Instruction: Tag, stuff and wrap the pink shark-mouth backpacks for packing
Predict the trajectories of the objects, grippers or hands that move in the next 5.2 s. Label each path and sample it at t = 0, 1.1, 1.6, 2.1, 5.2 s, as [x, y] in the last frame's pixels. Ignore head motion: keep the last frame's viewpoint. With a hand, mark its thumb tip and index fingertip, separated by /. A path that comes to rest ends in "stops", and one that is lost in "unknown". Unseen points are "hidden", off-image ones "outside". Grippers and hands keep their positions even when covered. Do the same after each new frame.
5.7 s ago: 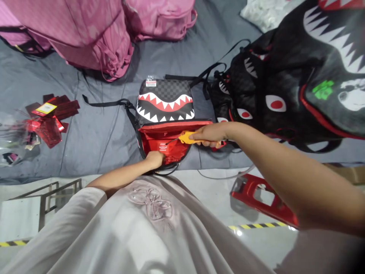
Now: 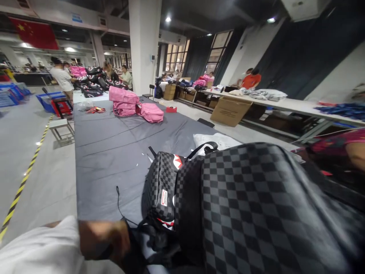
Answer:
stack of black shark backpacks: hidden [218, 236] [222, 235] hidden [220, 223]
pink shark-mouth backpack: [123, 95] [123, 95] [123, 95] [123, 95] [114, 92]

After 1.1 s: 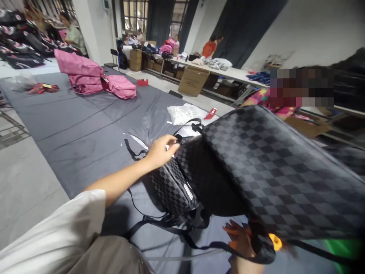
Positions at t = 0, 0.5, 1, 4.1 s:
stack of black shark backpacks: [194, 179] [196, 178] hidden [194, 171]
pink shark-mouth backpack: [79, 64] [79, 64] [79, 64] [62, 60]
left hand: [175, 148]/[175, 144] [138, 154]/[141, 153] [14, 133]/[35, 135] [74, 69]/[77, 69]

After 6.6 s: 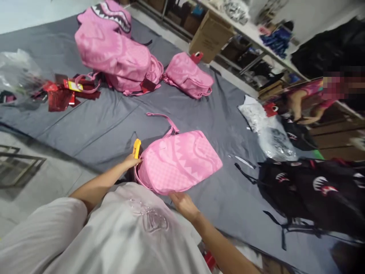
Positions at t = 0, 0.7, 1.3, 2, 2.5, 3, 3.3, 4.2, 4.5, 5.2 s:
yellow air blow gun: [137, 148] [118, 145] [127, 133] [146, 128] [247, 173] [124, 104] [100, 105] [92, 123] [94, 131] [111, 158]
pink shark-mouth backpack: [178, 162] [171, 159] [175, 152] [183, 166] [224, 163] [225, 156] [228, 163] stops
pink shark-mouth backpack: [108, 52] [108, 52] [108, 52] [108, 52] [108, 52] [108, 52] [108, 52] [130, 110] [131, 119] [126, 121]
left hand: [142, 161]/[140, 159] [128, 154]/[125, 153] [138, 144]/[132, 145] [158, 143]/[152, 142] [225, 182]/[228, 180] [134, 110]/[133, 116] [109, 108]/[109, 113] [106, 128]/[105, 130] [105, 140]/[103, 136] [122, 160]/[121, 162]
right hand: [173, 196]/[169, 199] [160, 188]/[162, 180] [156, 181]/[156, 184] [204, 130]/[204, 130] [209, 191]/[215, 187] [190, 155]/[189, 157] [156, 85]/[156, 85] unknown

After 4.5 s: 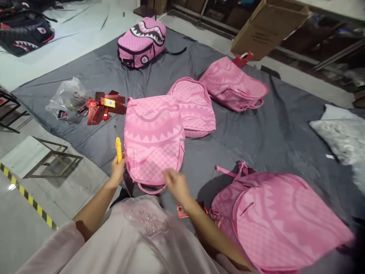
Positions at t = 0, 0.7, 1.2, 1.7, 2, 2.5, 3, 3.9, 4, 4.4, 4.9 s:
yellow air blow gun: [119, 148] [131, 176] [104, 157] [92, 149] [86, 147] [83, 149] [110, 135] [174, 135] [173, 134] [172, 139] [185, 140]
pink shark-mouth backpack: [154, 141] [149, 142] [143, 151] [130, 148] [118, 137] [120, 136] [137, 115] [150, 112] stops
pink shark-mouth backpack: [193, 107] [193, 107] [193, 107] [193, 107] [193, 107] [193, 107] [203, 126] [221, 143] [221, 144] [227, 157] [225, 160]
left hand: [127, 159]/[125, 154] [141, 180]/[140, 181] [120, 169]/[113, 158] [102, 163]/[98, 151] [98, 160]/[93, 150] [96, 154]/[91, 150] [122, 137]/[118, 139] [179, 143]/[176, 138] [180, 141]/[176, 137] [178, 151]/[175, 147] [188, 153]/[186, 151]
right hand: [163, 172]/[162, 172] [182, 145]/[181, 143] [152, 201]/[149, 195] [81, 148]/[96, 147] [83, 126]/[94, 131] [142, 106]/[142, 100] [219, 152]/[211, 148] [220, 168]/[219, 167] [223, 169]/[220, 169] [206, 177]/[200, 175] [208, 176]/[207, 177]

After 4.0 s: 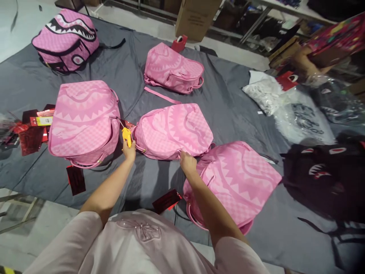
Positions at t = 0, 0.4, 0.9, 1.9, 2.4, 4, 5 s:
yellow air blow gun: [127, 136] [127, 142] [130, 142] [130, 177] [140, 172] [147, 195] outside
pink shark-mouth backpack: [237, 185] [237, 185] [237, 185] [237, 185] [237, 185] [237, 185] [175, 167]
pink shark-mouth backpack: [173, 132] [175, 145] [165, 152] [165, 156] [165, 160] [89, 83] [89, 83]
left hand: [136, 141]/[132, 138] [136, 152]/[132, 149] [138, 154]/[134, 153] [138, 191]/[136, 189] [142, 188]/[139, 187] [140, 225]/[149, 205] unknown
right hand: [182, 154]/[181, 155] [163, 171]/[159, 170] [155, 174]/[157, 174] [166, 114]/[168, 112] [180, 180]/[169, 180] [140, 194]/[144, 181] outside

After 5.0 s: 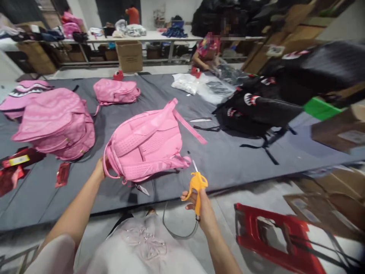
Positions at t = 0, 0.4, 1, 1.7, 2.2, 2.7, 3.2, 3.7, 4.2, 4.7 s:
yellow air blow gun: [197, 187] [162, 177] [140, 168] [131, 136] [125, 160] [150, 155] [178, 159] [177, 150] [152, 188] [155, 182]
pink shark-mouth backpack: [130, 149] [124, 152] [128, 151] [130, 155] [134, 154] [132, 156] [133, 154] [136, 151] [139, 147] [141, 146]
right hand: [199, 189]/[188, 189] [163, 177]/[164, 184] [138, 165]/[140, 176] [129, 146]/[137, 149] [124, 153]/[133, 156] [151, 150]/[158, 155] [176, 157]/[188, 165] [175, 155]/[182, 161] [149, 191]/[155, 194] [153, 185]/[159, 188]

